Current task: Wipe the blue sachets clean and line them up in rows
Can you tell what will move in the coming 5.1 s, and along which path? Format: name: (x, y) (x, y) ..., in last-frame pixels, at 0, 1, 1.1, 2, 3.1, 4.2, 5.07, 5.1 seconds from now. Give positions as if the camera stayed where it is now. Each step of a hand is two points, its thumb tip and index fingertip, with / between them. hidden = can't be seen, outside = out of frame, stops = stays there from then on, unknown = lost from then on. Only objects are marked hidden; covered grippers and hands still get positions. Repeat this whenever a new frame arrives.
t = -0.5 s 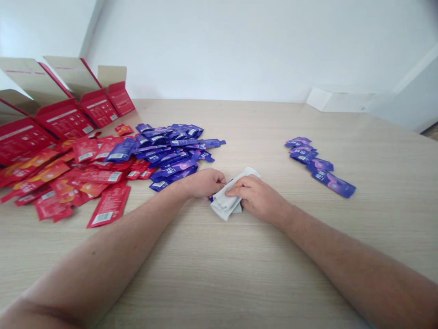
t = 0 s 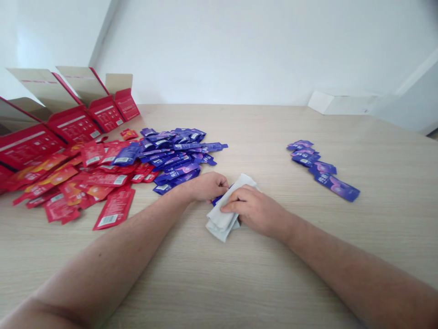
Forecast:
folded white wipe: (228, 210) (230, 205) (229, 206) (234, 199) (234, 200) (232, 202) (234, 198) (235, 197)
right hand: (238, 208)/(224, 208) (240, 205)/(226, 205) (239, 207)/(226, 206) (244, 200)/(229, 198) (244, 201)/(230, 199) (243, 203)/(228, 201) (245, 198)/(231, 195) (247, 195)/(232, 191)

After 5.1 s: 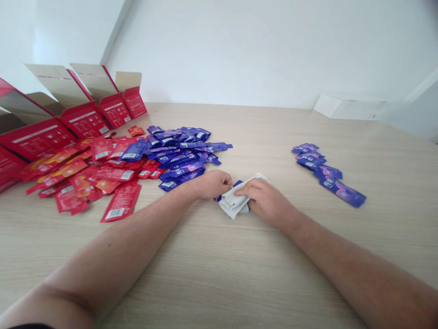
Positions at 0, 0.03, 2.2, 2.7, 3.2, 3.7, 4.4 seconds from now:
folded white wipe: (238, 197) (240, 196) hidden hidden (242, 204) (251, 187) (263, 172)
blue sachet: (346, 193) (346, 193) (346, 193) (343, 193) (308, 188) (255, 157) (247, 199)
left hand: (232, 190)/(230, 194) (231, 188)/(229, 193) (333, 181)/(335, 183) (343, 199)/(345, 185) (312, 183)/(307, 179) (259, 151)/(250, 154) (244, 190)/(240, 193)

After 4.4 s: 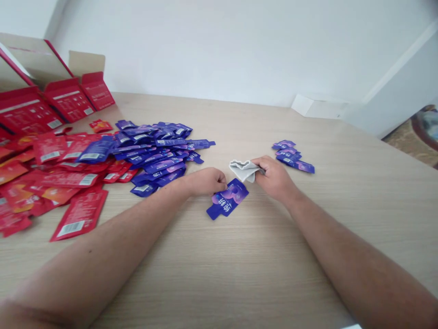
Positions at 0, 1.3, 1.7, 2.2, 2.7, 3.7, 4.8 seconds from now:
folded white wipe: (244, 171) (232, 191) (222, 203) (216, 211) (225, 198) (226, 195) (229, 192)
blue sachet: (229, 198) (219, 200) (222, 188) (214, 194) (218, 190) (212, 203) (215, 208)
right hand: (255, 171)/(245, 165) (242, 190)/(228, 191) (231, 203)/(219, 203) (225, 208)/(215, 210) (228, 203)/(216, 205) (235, 197)/(221, 199) (237, 195)/(222, 195)

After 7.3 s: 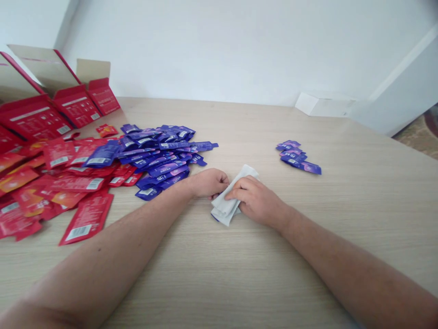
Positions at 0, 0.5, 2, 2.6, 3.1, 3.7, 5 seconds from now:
folded white wipe: (231, 197) (230, 199) (232, 195) (227, 203) (233, 194) (232, 195) (228, 207)
blue sachet: (218, 203) (218, 195) (219, 212) (217, 196) (218, 210) (217, 212) (228, 191)

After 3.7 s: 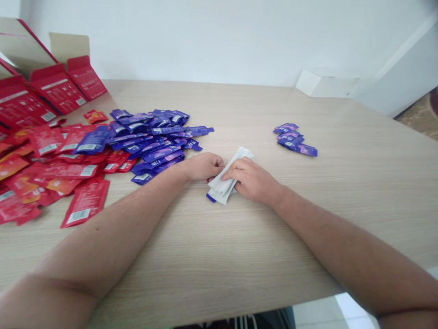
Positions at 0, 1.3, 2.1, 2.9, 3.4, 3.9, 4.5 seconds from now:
folded white wipe: (227, 178) (223, 189) (224, 184) (229, 176) (220, 189) (226, 179) (221, 188)
blue sachet: (213, 195) (223, 175) (223, 175) (217, 194) (211, 181) (220, 180) (212, 180)

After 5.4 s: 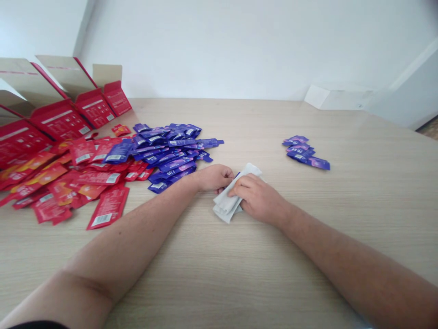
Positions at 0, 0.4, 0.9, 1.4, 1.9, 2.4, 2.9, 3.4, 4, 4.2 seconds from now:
folded white wipe: (232, 196) (230, 199) (237, 189) (231, 199) (240, 182) (266, 154) (258, 160) (235, 187) (231, 195) (226, 201)
blue sachet: (227, 186) (222, 190) (226, 204) (222, 190) (232, 196) (245, 194) (232, 198) (229, 200) (220, 191) (220, 192)
left hand: (235, 184)/(231, 187) (235, 184)/(231, 188) (234, 184)/(231, 187) (234, 184)/(231, 187) (234, 182)/(231, 186) (241, 195)/(237, 192) (231, 208)/(226, 192) (226, 191)/(226, 192) stops
right hand: (241, 197)/(230, 196) (241, 197)/(230, 197) (243, 194)/(232, 192) (240, 197)/(230, 197) (253, 179)/(243, 176) (269, 159)/(266, 152) (265, 164)/(261, 158) (249, 184)/(237, 181) (238, 197)/(227, 199) (235, 201)/(225, 203)

